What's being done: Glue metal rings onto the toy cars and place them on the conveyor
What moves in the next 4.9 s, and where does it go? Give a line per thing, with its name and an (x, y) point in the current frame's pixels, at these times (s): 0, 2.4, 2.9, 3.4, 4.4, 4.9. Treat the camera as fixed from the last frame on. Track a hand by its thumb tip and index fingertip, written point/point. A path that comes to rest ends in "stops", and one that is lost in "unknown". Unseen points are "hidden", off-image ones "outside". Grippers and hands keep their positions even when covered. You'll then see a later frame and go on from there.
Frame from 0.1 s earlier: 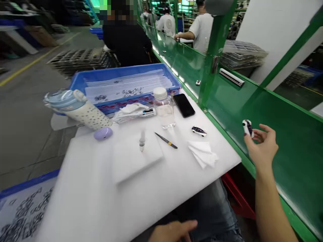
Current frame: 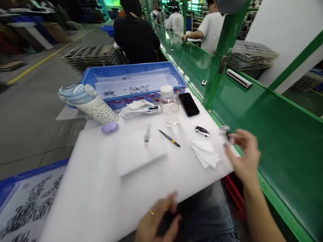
white and black toy car: (226, 134) (173, 178) stops
glue syringe: (147, 136) hidden hidden (192, 165) stops
left hand: (165, 204)/(163, 184) (175, 182)/(169, 172) stops

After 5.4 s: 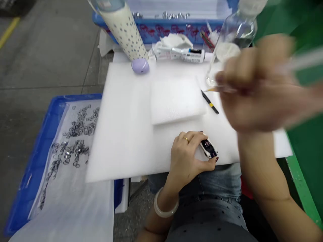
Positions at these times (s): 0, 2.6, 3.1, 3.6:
white and black toy car: (208, 149) (201, 140) stops
glue syringe: (278, 70) (204, 80) stops
white wiping cloth: hidden outside (296, 139) (230, 181)
right hand: (229, 39)/(214, 89) outside outside/(289, 115) (230, 157)/(210, 161)

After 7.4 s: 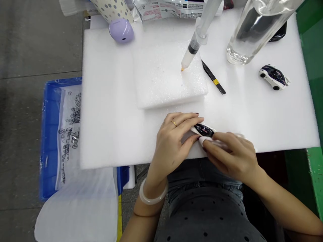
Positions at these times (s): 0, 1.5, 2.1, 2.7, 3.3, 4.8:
white and black toy car: (203, 130) outside outside hidden hidden hidden
white and black toy car: hidden outside (194, 126) (208, 127) (207, 129) (209, 134)
glue syringe: (199, 35) (199, 35) (199, 35) hidden (284, 112) hidden
white wiping cloth: (222, 142) (241, 135) stops
left hand: (197, 131)/(204, 119) (198, 133)/(203, 121) (199, 149)/(191, 117) (220, 135)/(207, 118) (220, 133)/(206, 118) (217, 145)/(209, 124)
right hand: (208, 146)/(206, 144) outside (202, 95)/(200, 85) unknown

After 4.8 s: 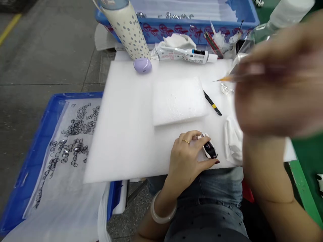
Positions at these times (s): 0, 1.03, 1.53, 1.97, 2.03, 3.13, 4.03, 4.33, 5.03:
white and black toy car: (209, 148) (205, 141) stops
glue syringe: (262, 74) (214, 103) stops
white wiping cloth: (234, 140) (234, 140) (234, 140) (253, 139) (256, 139) (211, 160) (227, 145) (225, 146) (217, 143)
left hand: (216, 158)/(208, 140) (74, 151)/(72, 154) (62, 161)/(62, 163) (133, 150)/(142, 153) (135, 147)/(144, 149) (204, 155)/(202, 151) (203, 148)/(207, 145) (211, 148)/(211, 143) (205, 145)/(206, 136)

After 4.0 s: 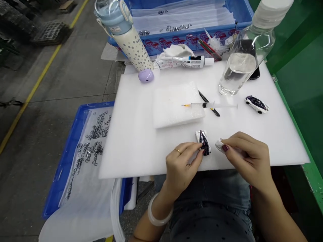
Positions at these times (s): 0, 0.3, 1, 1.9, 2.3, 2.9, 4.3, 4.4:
white wiping cloth: (222, 146) (221, 146) (214, 143) (216, 144) (216, 144) (218, 145) (242, 129) (242, 129)
left hand: (200, 149)/(203, 146) (207, 150)/(208, 144) (203, 146)/(203, 137) (200, 147)/(200, 147) (202, 147)/(199, 140) (203, 146)/(202, 135) (198, 146)/(207, 139) (198, 146)/(207, 139)
right hand: (224, 146)/(219, 145) (215, 143)/(211, 144) (210, 143)/(210, 143) (212, 144)/(210, 144) (211, 144)/(210, 144) (212, 143)/(211, 143) (212, 154)/(216, 145) (209, 153)/(210, 147)

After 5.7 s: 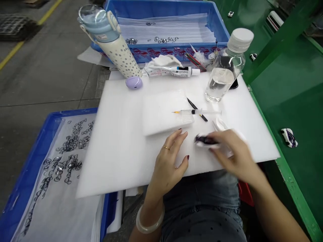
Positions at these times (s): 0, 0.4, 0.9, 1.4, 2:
white and black toy car: (207, 141) (196, 157) (201, 153) (200, 149) (200, 149)
glue syringe: (197, 112) (195, 105) (204, 100) (237, 143) (236, 142)
left hand: (184, 154)/(188, 134) (195, 174)/(200, 151) (203, 159)/(201, 142) (203, 154)/(201, 148) (204, 153)/(201, 147)
right hand: (215, 143)/(209, 132) (194, 115)/(195, 100) (173, 112)/(171, 114) (216, 136)/(231, 155) (204, 148)/(228, 155)

